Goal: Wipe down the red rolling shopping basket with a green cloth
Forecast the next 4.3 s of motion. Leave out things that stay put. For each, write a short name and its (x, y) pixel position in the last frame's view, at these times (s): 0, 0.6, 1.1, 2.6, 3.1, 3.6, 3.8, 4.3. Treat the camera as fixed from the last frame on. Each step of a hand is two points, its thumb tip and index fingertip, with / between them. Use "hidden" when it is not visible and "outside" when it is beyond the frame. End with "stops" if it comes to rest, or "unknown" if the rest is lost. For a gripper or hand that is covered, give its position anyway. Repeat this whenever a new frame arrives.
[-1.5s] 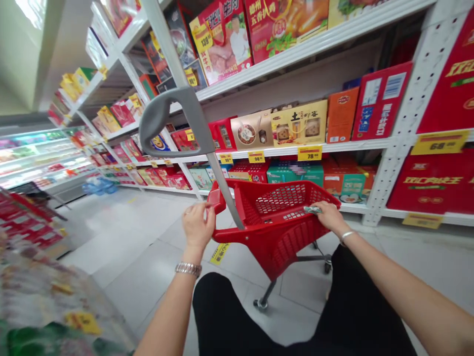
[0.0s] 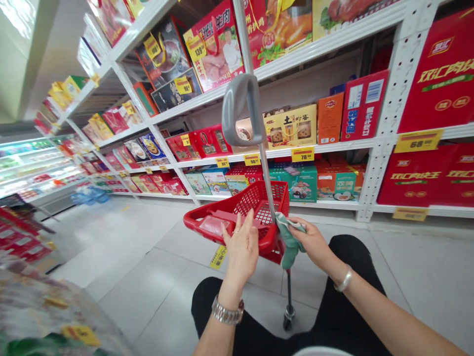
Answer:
red rolling shopping basket: (248, 220) (253, 211) (259, 216) (236, 214) (239, 214) (237, 216) (237, 219) (241, 223)
green cloth: (289, 240) (265, 225) (296, 203) (251, 226) (269, 202) (256, 230) (263, 230) (275, 239)
left hand: (252, 226)/(255, 212) (224, 210)/(220, 205) (241, 221)/(244, 226) (247, 238)/(240, 246) (258, 236)/(247, 243) (245, 241)/(249, 241) (247, 241)/(255, 232) (286, 272)/(254, 222)
right hand: (286, 227)/(281, 223) (270, 215)/(267, 216) (298, 192)/(294, 193) (249, 229)/(243, 222) (270, 196)/(266, 197) (252, 235)/(250, 236) (259, 226)/(258, 229) (268, 228)/(264, 229)

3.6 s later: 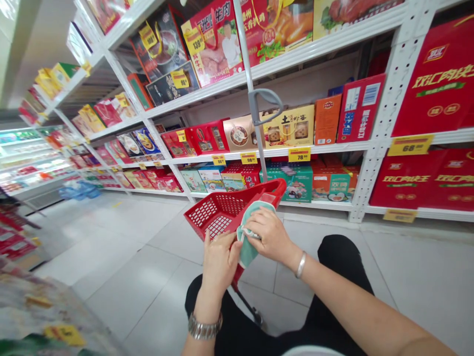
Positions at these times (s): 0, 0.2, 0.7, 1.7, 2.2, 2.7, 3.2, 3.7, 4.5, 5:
red rolling shopping basket: (231, 216) (231, 218) (234, 222) (230, 231) (239, 241) (240, 239) (242, 229) (259, 227) (273, 224) (273, 224)
green cloth: (250, 229) (257, 230) (269, 239) (279, 221) (301, 203) (303, 212) (274, 234) (297, 204) (306, 195) (288, 235)
left hand: (239, 240)/(243, 241) (241, 241)/(249, 231) (278, 272)/(247, 221) (264, 257)/(252, 221) (206, 243)/(211, 237) (221, 242)/(222, 241) (220, 247)/(224, 242) (232, 253)/(236, 250) (281, 264)/(267, 249) (252, 240)/(247, 231)
right hand: (245, 235)/(244, 235) (253, 226)/(252, 229) (262, 228)/(258, 228) (276, 227)/(273, 231) (299, 200)/(295, 203) (275, 219)/(273, 221) (249, 240)/(246, 242) (293, 209)/(289, 208) (304, 194)/(303, 195) (288, 236)/(282, 236)

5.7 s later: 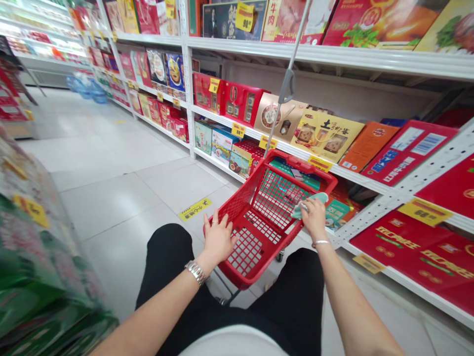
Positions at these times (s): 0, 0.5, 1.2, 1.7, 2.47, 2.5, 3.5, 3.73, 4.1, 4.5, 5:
red rolling shopping basket: (265, 220) (252, 218) (245, 220) (246, 214) (253, 203) (253, 203) (256, 207) (255, 209) (247, 211) (237, 208) (230, 205)
green cloth: (304, 207) (266, 242) (272, 223) (267, 246) (259, 249) (259, 249) (266, 254) (299, 239) (301, 233) (277, 241) (293, 232)
left hand: (236, 230)/(232, 223) (221, 210)/(217, 196) (214, 216)/(215, 204) (215, 217)/(214, 204) (258, 231)/(257, 217) (257, 231)/(256, 217) (251, 202)/(245, 200) (253, 207)/(241, 211) (259, 221)/(244, 219) (254, 219)/(241, 216) (157, 156)/(157, 154)
right hand: (301, 206)/(298, 205) (267, 248)/(261, 242) (273, 226)/(269, 217) (268, 256)/(260, 247) (259, 255)/(252, 242) (259, 255)/(253, 241) (269, 256)/(267, 249) (298, 242)/(296, 238) (302, 234)/(298, 232) (282, 244)/(275, 236) (299, 224)/(297, 224)

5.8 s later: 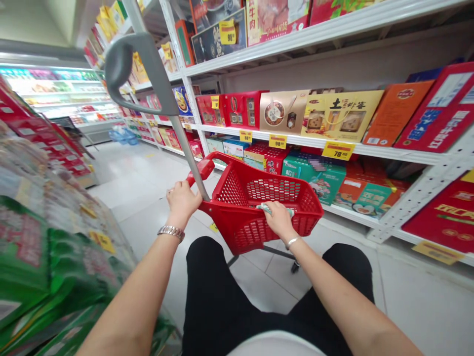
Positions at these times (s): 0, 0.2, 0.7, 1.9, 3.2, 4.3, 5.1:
red rolling shopping basket: (256, 206) (258, 207) (272, 213) (281, 215) (277, 216) (274, 215) (271, 214)
green cloth: (268, 209) (272, 210) (304, 206) (254, 213) (285, 222) (296, 214) (295, 213)
left hand: (198, 187)/(188, 184) (199, 181)/(189, 181) (230, 190)/(228, 175) (230, 194)/(229, 181) (242, 205)/(240, 194) (241, 206)/(239, 194) (221, 196)/(221, 189)
right hand: (268, 208)/(265, 208) (270, 211)/(267, 210) (304, 207)/(300, 206) (256, 215)/(250, 211) (290, 227)/(284, 218) (297, 217)/(292, 213) (295, 212)/(293, 214)

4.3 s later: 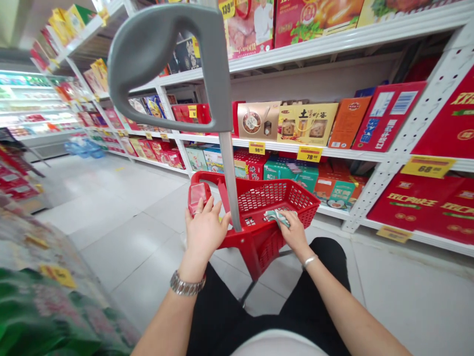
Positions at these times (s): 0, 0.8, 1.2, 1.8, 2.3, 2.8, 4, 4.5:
red rolling shopping basket: (258, 220) (254, 219) (250, 217) (241, 215) (239, 219) (234, 216) (233, 215) (233, 220)
green cloth: (278, 217) (277, 215) (271, 220) (250, 248) (272, 254) (261, 261) (284, 232) (250, 264)
left hand: (224, 214)/(222, 203) (204, 207)/(204, 199) (196, 206)/(191, 197) (234, 217)/(236, 214) (236, 221)/(234, 218) (254, 237)/(256, 231) (243, 239)/(249, 233) (212, 240)/(220, 227)
right hand: (279, 219)/(274, 216) (277, 214)/(276, 216) (271, 219)/(272, 220) (250, 250)/(246, 247) (276, 235)/(275, 240) (268, 271)/(254, 258) (282, 232)/(282, 232) (250, 271)/(253, 265)

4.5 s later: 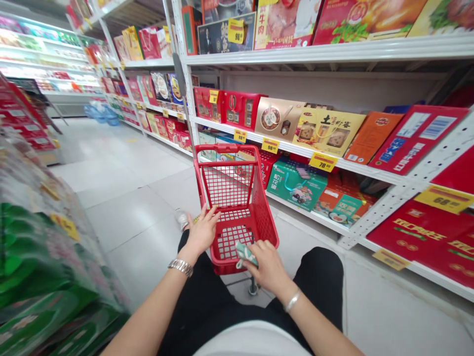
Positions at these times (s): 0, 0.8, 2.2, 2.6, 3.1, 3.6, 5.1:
red rolling shopping basket: (236, 210) (237, 210) (259, 208) (266, 208) (263, 210) (262, 208) (249, 194)
green cloth: (245, 255) (242, 246) (277, 209) (321, 197) (274, 215) (324, 190) (290, 190)
left hand: (212, 224)/(222, 214) (226, 240)/(227, 238) (217, 219)/(220, 214) (226, 220)/(228, 216) (221, 225)/(224, 217) (220, 225)/(223, 218) (274, 220)/(269, 203)
right hand: (244, 262)/(247, 257) (240, 242)/(243, 244) (284, 213)/(278, 206) (321, 203)/(316, 197) (283, 221)/(276, 213) (324, 193)/(321, 190) (291, 184)/(287, 185)

